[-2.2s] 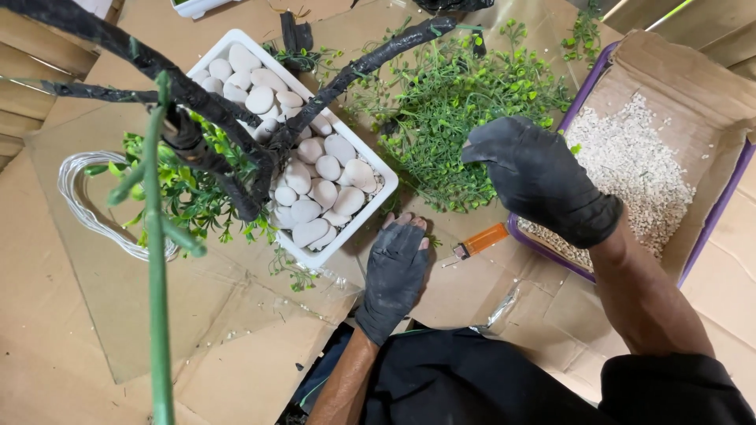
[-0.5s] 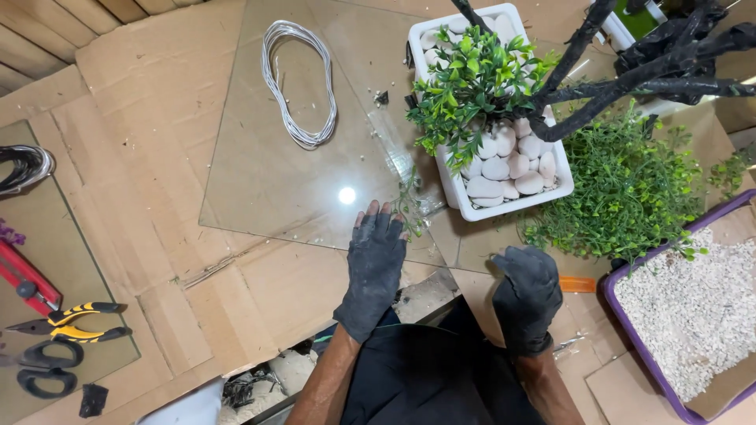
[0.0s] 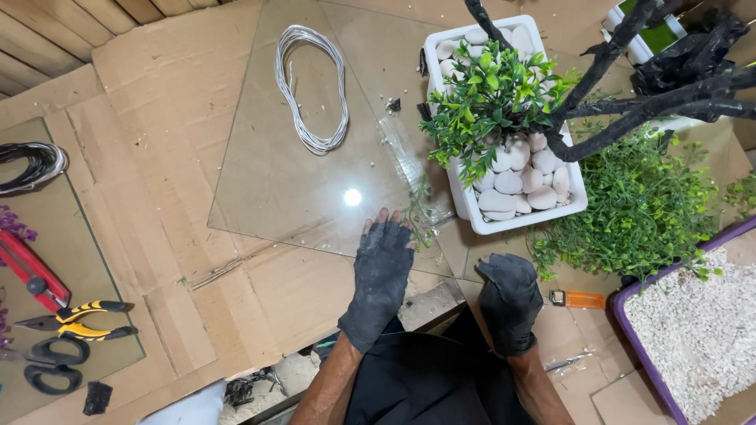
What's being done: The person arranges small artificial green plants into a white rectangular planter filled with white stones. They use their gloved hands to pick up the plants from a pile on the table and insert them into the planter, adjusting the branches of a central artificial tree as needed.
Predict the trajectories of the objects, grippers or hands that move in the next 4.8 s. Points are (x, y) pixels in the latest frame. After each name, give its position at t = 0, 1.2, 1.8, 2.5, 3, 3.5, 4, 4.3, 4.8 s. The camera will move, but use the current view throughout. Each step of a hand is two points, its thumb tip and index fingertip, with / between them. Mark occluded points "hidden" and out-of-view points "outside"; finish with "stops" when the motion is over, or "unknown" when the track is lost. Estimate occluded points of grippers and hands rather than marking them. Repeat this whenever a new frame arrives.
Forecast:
left hand: (416, 246)/(410, 224) (396, 132)/(399, 107) (398, 150)/(404, 134) (386, 165)/(389, 174) (379, 172)/(384, 183) (374, 170)/(387, 167) (408, 177)/(411, 169) (491, 201)/(490, 212) (453, 221)/(461, 211)

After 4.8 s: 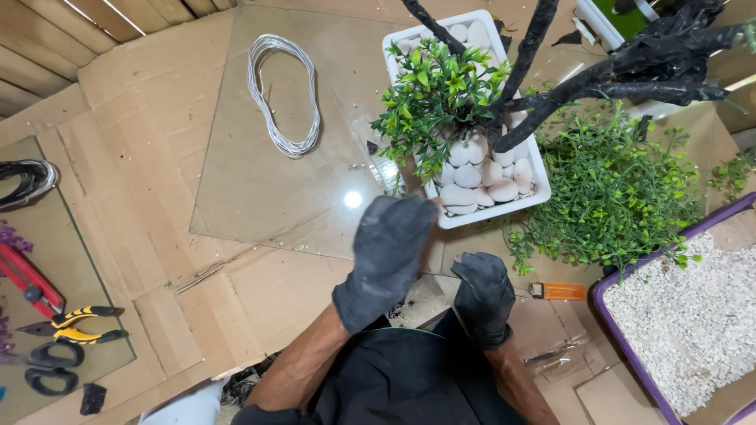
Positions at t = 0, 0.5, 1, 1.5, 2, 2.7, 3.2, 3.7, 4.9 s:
left hand: (422, 221)/(429, 210) (364, 174)/(357, 176) (369, 165)/(359, 153) (381, 177)/(376, 180) (471, 192)/(461, 188) (313, 251)/(298, 232) (315, 257)/(301, 237) stops
right hand: (461, 261)/(450, 260) (459, 264)/(449, 260) (461, 263)/(451, 260) (464, 259)/(455, 257) (464, 261)/(461, 253) (466, 263)/(457, 258) (476, 252)/(478, 244) (471, 218)/(474, 193) (546, 212)/(544, 189)

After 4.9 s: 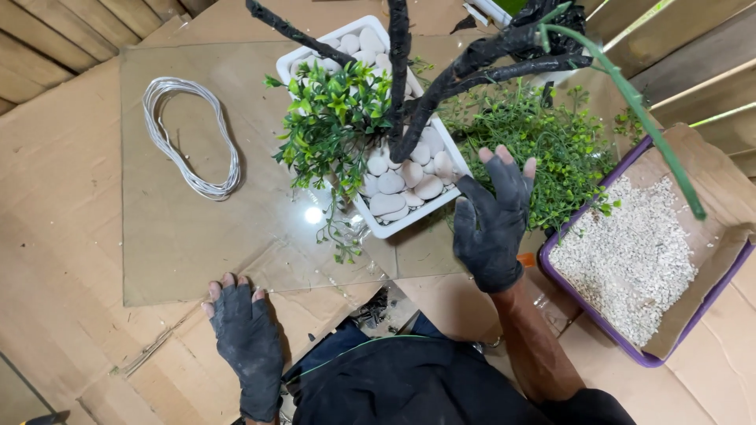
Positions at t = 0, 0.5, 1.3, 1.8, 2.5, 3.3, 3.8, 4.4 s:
right hand: (464, 200)/(458, 178) (503, 212)/(506, 205) (487, 219)/(492, 206) (484, 221)/(487, 209) (491, 217)/(498, 204) (490, 224)/(505, 209) stops

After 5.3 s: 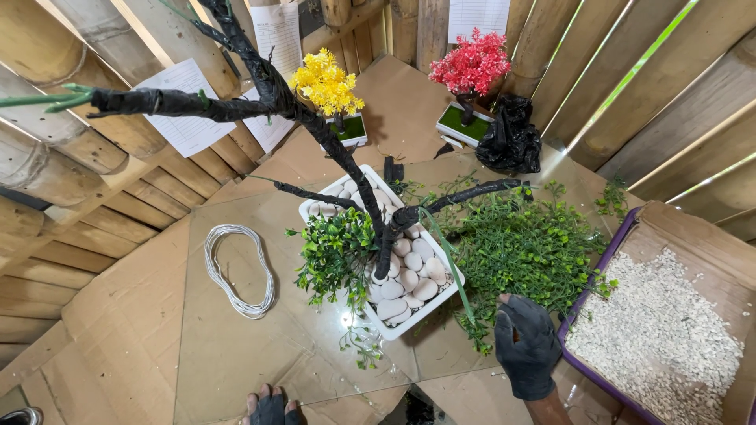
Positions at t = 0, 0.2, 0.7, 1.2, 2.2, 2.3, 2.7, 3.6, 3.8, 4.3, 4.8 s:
left hand: (295, 401)/(281, 398) (297, 402)/(281, 397) (296, 402)/(281, 391) (294, 401)/(280, 387) (304, 416)/(284, 396) (303, 416)/(284, 396) (304, 422)/(285, 402) (302, 424)/(283, 405) outside/(283, 407) (297, 423)/(281, 404) (317, 405)/(292, 384)
right hand: (500, 317)/(506, 302) (499, 317)/(506, 302) (499, 317)/(504, 303) (498, 316)/(503, 301) (494, 325)/(495, 316) (495, 326)/(495, 315) (495, 328)/(495, 319) (494, 329)/(494, 318) (494, 328)/(495, 317) (492, 319)/(495, 308) (496, 309)/(501, 297)

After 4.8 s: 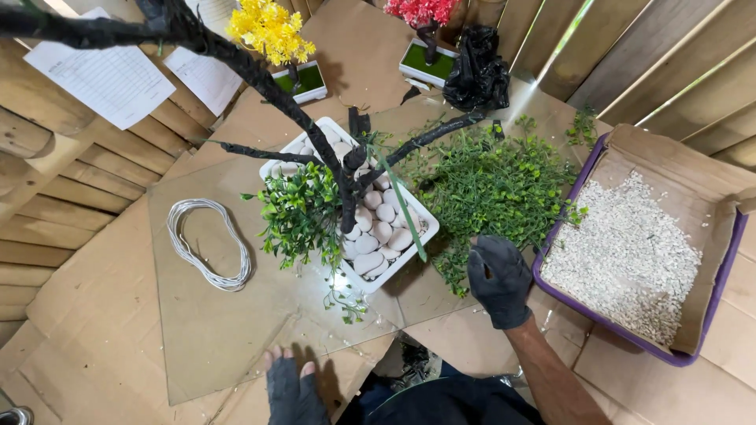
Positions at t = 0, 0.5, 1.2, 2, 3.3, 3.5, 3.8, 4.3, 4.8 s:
left hand: (311, 367)/(284, 351) (367, 318)/(342, 295) (380, 295)/(355, 277) (394, 317)/(368, 295) (375, 289)/(354, 272) (374, 289)/(358, 272) stops
right hand: (474, 253)/(478, 242) (475, 263)/(480, 250) (480, 260)/(483, 249) (480, 247)/(480, 265) (477, 256)/(477, 246) (479, 255)/(478, 247) (481, 257)/(481, 248) (489, 259)/(487, 248) (492, 223)/(491, 213)

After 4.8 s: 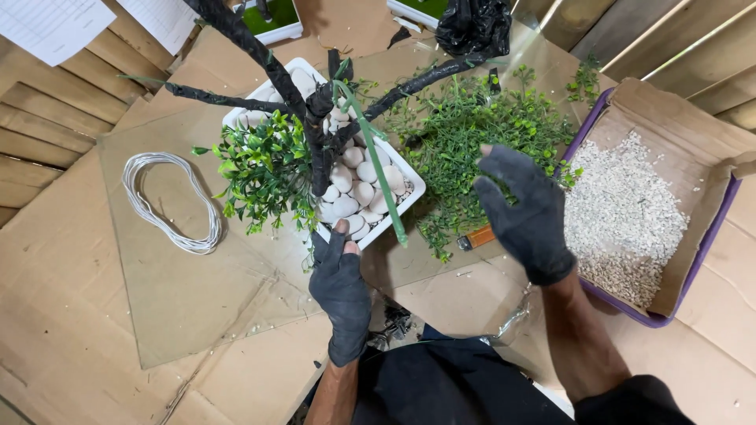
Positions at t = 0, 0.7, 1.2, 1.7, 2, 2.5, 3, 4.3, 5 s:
left hand: (349, 243)/(337, 226) (352, 243)/(339, 225) (352, 242)/(337, 224) (351, 242)/(337, 223) (352, 241)/(338, 223) (351, 242)/(337, 224) (351, 241)/(338, 223) (344, 288)/(330, 272) (427, 292)/(428, 280)
right hand: (478, 176)/(478, 165) (467, 136)/(466, 121) (463, 178)/(464, 141) (501, 126)/(512, 117) (512, 113)/(519, 105) (486, 144)/(485, 112) (437, 129)/(440, 110) (526, 129)/(529, 118) (511, 138)/(509, 107)

